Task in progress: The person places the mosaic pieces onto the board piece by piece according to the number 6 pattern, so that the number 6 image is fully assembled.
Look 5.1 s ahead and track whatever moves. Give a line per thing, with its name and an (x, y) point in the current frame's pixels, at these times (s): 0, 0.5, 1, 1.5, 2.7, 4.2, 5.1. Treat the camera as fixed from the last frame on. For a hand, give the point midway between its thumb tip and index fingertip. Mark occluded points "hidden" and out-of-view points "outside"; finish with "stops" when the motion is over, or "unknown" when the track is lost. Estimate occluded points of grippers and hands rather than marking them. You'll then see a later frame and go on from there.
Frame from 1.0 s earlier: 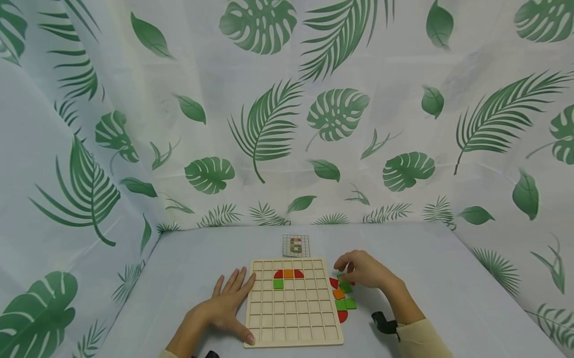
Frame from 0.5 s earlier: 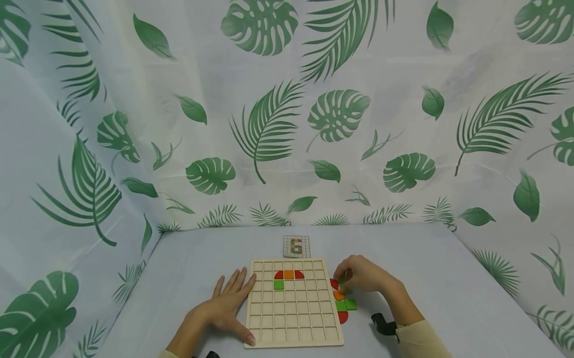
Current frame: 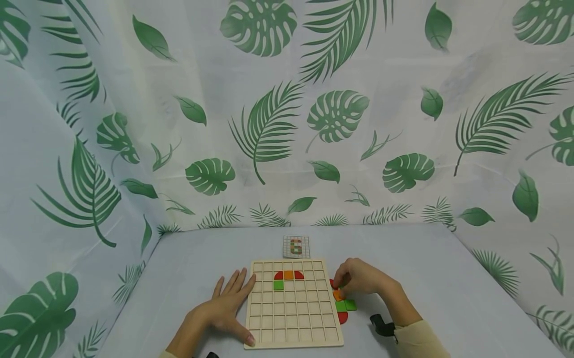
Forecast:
orange square tile: (337, 294) (337, 294) (337, 293) (330, 274) (304, 274) (278, 287) (280, 296)
right hand: (346, 292) (347, 294) (347, 292) (337, 272) (311, 275) (287, 288) (289, 297)

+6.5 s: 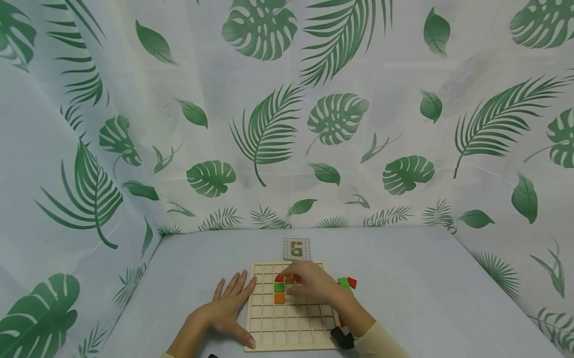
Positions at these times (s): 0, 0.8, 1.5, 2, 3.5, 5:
green square tile: (343, 281) (343, 281) (343, 281) (343, 281) (341, 278) (302, 283)
right hand: (293, 283) (333, 266) (344, 270) (348, 277) (348, 276) (310, 284)

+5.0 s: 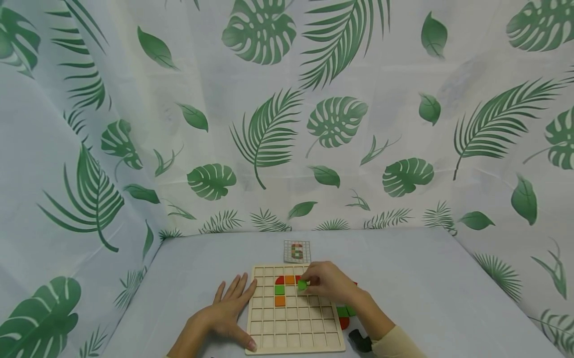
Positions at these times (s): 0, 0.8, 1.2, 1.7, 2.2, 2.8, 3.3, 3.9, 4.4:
green square tile: (302, 285) (294, 294) (291, 299) stops
right hand: (311, 287) (303, 296) (299, 300) (300, 301) (299, 302) (299, 302) (303, 293) (327, 281) (347, 278)

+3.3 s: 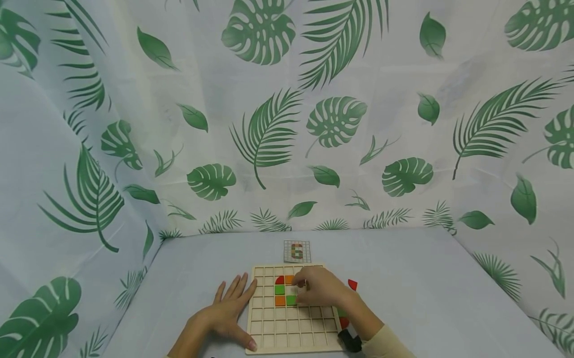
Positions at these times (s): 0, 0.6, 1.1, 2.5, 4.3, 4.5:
red quarter-circle tile: (344, 322) (344, 322) (344, 322) (344, 323) (328, 283) (321, 281)
right hand: (303, 293) (327, 281) (347, 278) (354, 320) (333, 280) (327, 282)

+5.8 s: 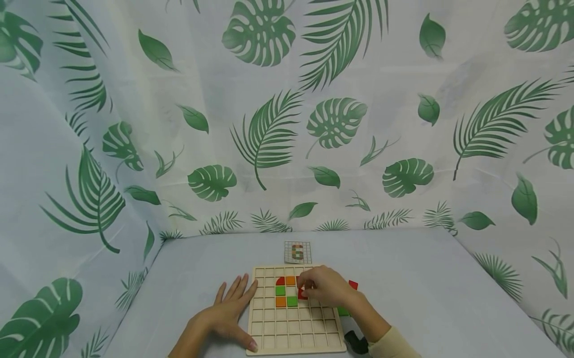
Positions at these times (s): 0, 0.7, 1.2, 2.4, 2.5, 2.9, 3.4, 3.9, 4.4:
right hand: (310, 290) (311, 298) (311, 300) (318, 292) (321, 289) (341, 287) (350, 300) (348, 309) (347, 306)

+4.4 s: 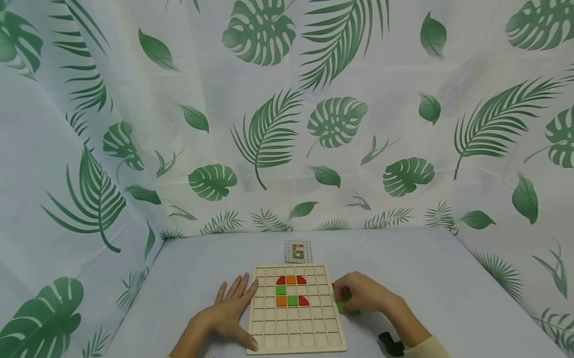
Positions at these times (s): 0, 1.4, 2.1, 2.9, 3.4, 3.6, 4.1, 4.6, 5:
green square tile: (341, 305) (315, 287) (302, 291) (285, 302) (281, 310) stops
right hand: (348, 305) (322, 288) (307, 298) (292, 300) (289, 306) (289, 309) (290, 311) (291, 315) (291, 315)

